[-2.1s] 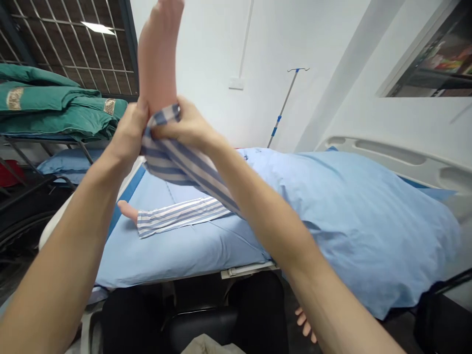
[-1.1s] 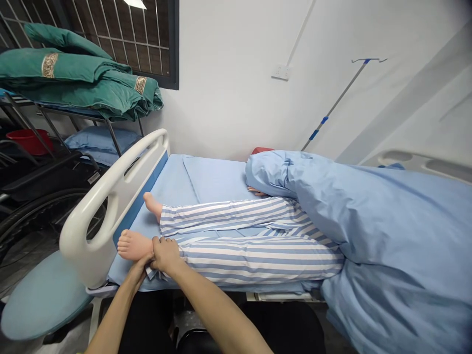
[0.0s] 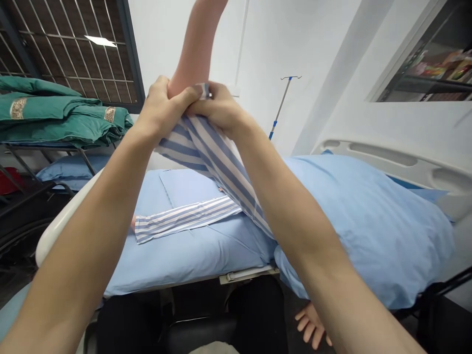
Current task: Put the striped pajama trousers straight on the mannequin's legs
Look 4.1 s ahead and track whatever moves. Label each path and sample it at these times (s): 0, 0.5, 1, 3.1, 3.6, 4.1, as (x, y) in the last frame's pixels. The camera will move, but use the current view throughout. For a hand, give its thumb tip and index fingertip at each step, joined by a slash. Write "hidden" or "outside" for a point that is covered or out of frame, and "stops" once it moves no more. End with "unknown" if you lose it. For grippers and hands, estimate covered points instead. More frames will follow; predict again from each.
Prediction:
mannequin's left leg in striped pajamas: (220, 169) (205, 224) (209, 249) (205, 230) (208, 240) (209, 249)
left hand: (195, 91)/(185, 90) (126, 204)/(130, 199) unknown
right hand: (188, 100)/(185, 102) (121, 210)/(126, 195) (128, 259)/(129, 244) (119, 227)/(123, 210) unknown

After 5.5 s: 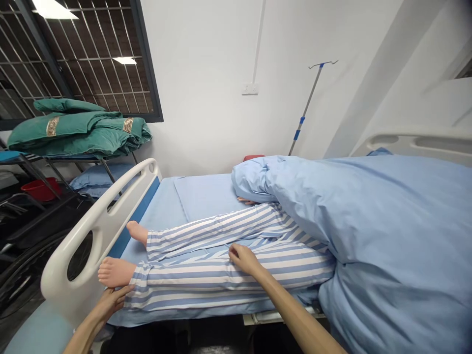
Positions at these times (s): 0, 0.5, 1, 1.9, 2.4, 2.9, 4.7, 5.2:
mannequin's left leg in striped pajamas: (225, 278) (224, 281) (224, 280) (231, 270) stops
mannequin's right leg in striped pajamas: (218, 230) (218, 230) (218, 230) (218, 227) (221, 224) (224, 205) (223, 206) (237, 186)
right hand: (233, 253)/(231, 255) (231, 255)/(231, 258) (232, 256)/(232, 258) (227, 244)/(222, 238) (229, 241)/(225, 234) (227, 221)/(227, 217) (230, 222)/(229, 217) (239, 209)/(242, 197)

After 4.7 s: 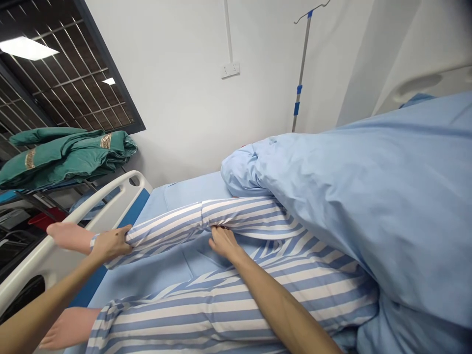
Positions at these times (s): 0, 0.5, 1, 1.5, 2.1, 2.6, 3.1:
mannequin's right leg in striped pajamas: (203, 216) (217, 188) (218, 189) (204, 217) (204, 226) (213, 198) (219, 187)
right hand: (212, 238)/(212, 230) (221, 218)/(223, 202) (223, 219)/(224, 204) (215, 230)/(217, 235) (210, 245)/(212, 243) (215, 222)/(213, 215) (221, 217)/(220, 203)

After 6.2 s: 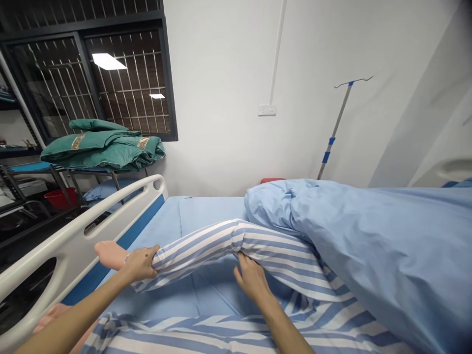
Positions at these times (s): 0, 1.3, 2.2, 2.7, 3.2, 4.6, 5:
mannequin's right leg in striped pajamas: (236, 237) (231, 255) (235, 240) (225, 256) (223, 270) (214, 275) (225, 272)
left hand: (152, 271)/(159, 251) (142, 275)/(149, 258) (139, 247)/(147, 232) (133, 252)/(142, 240) (134, 267)/(145, 253) (141, 277)/(150, 262) (142, 278)/(158, 256)
right hand: (239, 265)/(235, 252) (234, 285)/(228, 267) (235, 269)/(233, 251) (233, 277)/(228, 274) (231, 285)/(226, 287) (194, 250)/(193, 252) (210, 272)/(208, 261)

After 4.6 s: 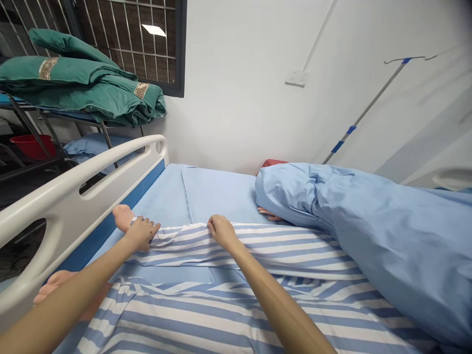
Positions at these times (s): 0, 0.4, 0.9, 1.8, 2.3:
mannequin's left leg in striped pajamas: (236, 322) (236, 322) (243, 328) (250, 312) (262, 304)
mannequin's right leg in striped pajamas: (225, 246) (238, 245) stops
left hand: (149, 243)/(158, 229) (153, 245)/(168, 224) (123, 335)/(153, 295) (111, 315)/(142, 282) (138, 326)/(162, 280)
right hand: (211, 223)/(209, 224) (230, 246)/(226, 235) (276, 352)/(266, 330) outside outside

